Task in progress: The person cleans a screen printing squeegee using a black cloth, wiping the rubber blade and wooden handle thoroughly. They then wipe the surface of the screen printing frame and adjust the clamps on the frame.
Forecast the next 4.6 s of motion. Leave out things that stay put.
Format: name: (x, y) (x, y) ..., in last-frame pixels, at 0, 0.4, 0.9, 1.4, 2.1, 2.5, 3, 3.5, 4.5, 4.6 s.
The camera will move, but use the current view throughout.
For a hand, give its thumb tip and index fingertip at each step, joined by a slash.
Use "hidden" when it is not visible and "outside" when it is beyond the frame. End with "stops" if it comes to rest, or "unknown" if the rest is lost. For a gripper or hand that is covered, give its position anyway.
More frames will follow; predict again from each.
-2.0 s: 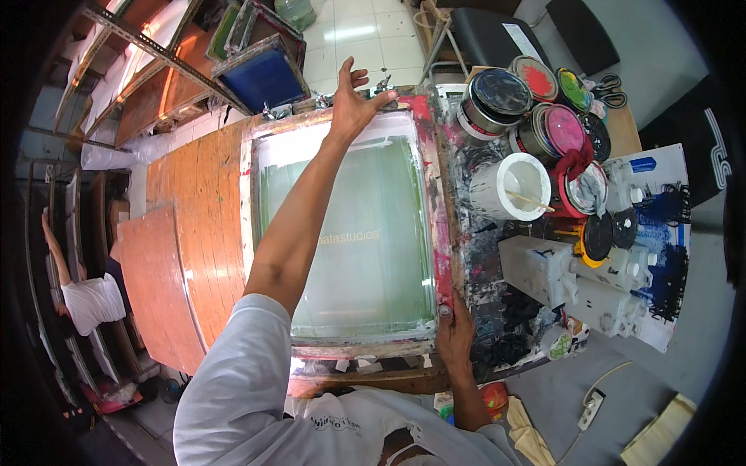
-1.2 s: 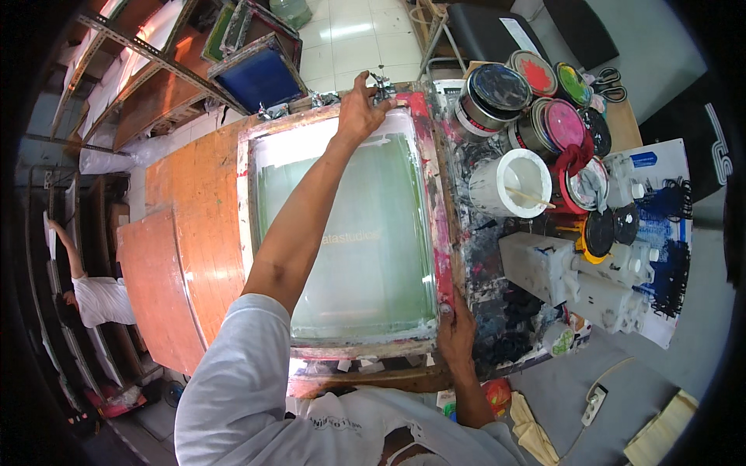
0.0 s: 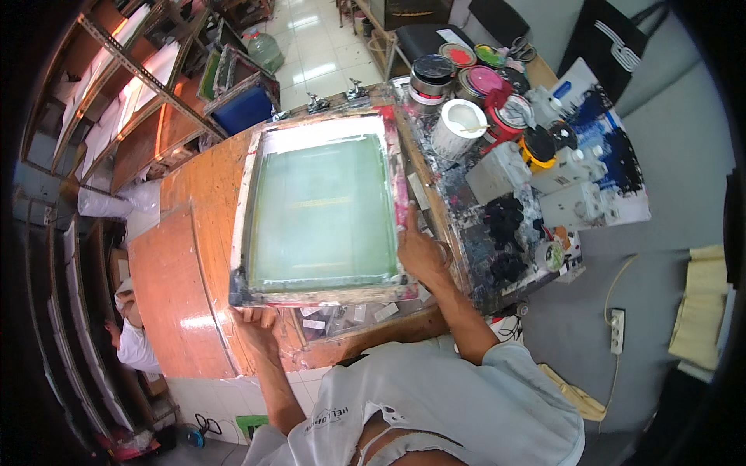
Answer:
wooden screen printing frame with green mesh: (323, 210) (310, 218) (302, 220) hidden hidden hidden hidden (298, 224) stops
small brown scraper card: hidden hidden hidden hidden hidden hidden (533, 67) (499, 178) hidden hidden
left hand: (232, 307)/(246, 303) (269, 301)/(285, 290) (263, 307)/(272, 300) unknown
right hand: (400, 234)/(417, 205) (404, 253)/(421, 223) (483, 245)/(494, 219) (538, 57)/(534, 52) (521, 85)/(519, 81) (522, 84)/(518, 81) (541, 64)/(539, 61) (509, 164)/(507, 164) (460, 181)/(494, 175) (453, 163)/(488, 158)

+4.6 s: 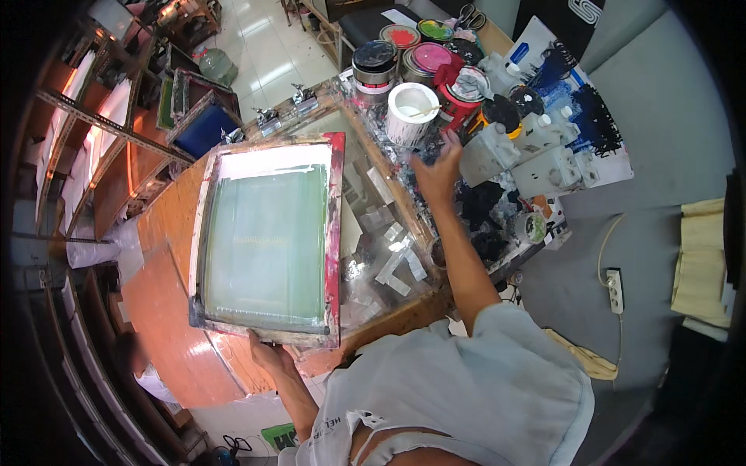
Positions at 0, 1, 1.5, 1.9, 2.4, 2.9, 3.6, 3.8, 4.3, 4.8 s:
wooden screen printing frame with green mesh: (268, 239) (263, 251) (253, 264) (240, 247) (241, 177) (276, 118) (274, 81) (267, 84) (265, 88) (265, 91)
white ink tub with stirring stick: (411, 113) (424, 169) (432, 171) stops
small brown scraper card: hidden hidden hidden (388, 246) (395, 239) (456, 186) outside outside (436, 56) (437, 9)
left hand: (247, 332)/(255, 322) (231, 332)/(241, 326) (212, 339)/(230, 337) (161, 346)/(172, 333) (101, 296)/(102, 253) (74, 239)/(77, 189) (79, 203)/(86, 170) (79, 207)/(91, 173) (81, 207)/(87, 174) (84, 214)/(92, 183)
right hand: (412, 151)/(448, 139) (401, 200)/(429, 193) (314, 225)/(328, 216) (354, 241)/(373, 241) (415, 216)/(390, 220) (461, 195)/(463, 175) outside outside (443, 58)/(435, 51) (442, 17)/(433, 11)

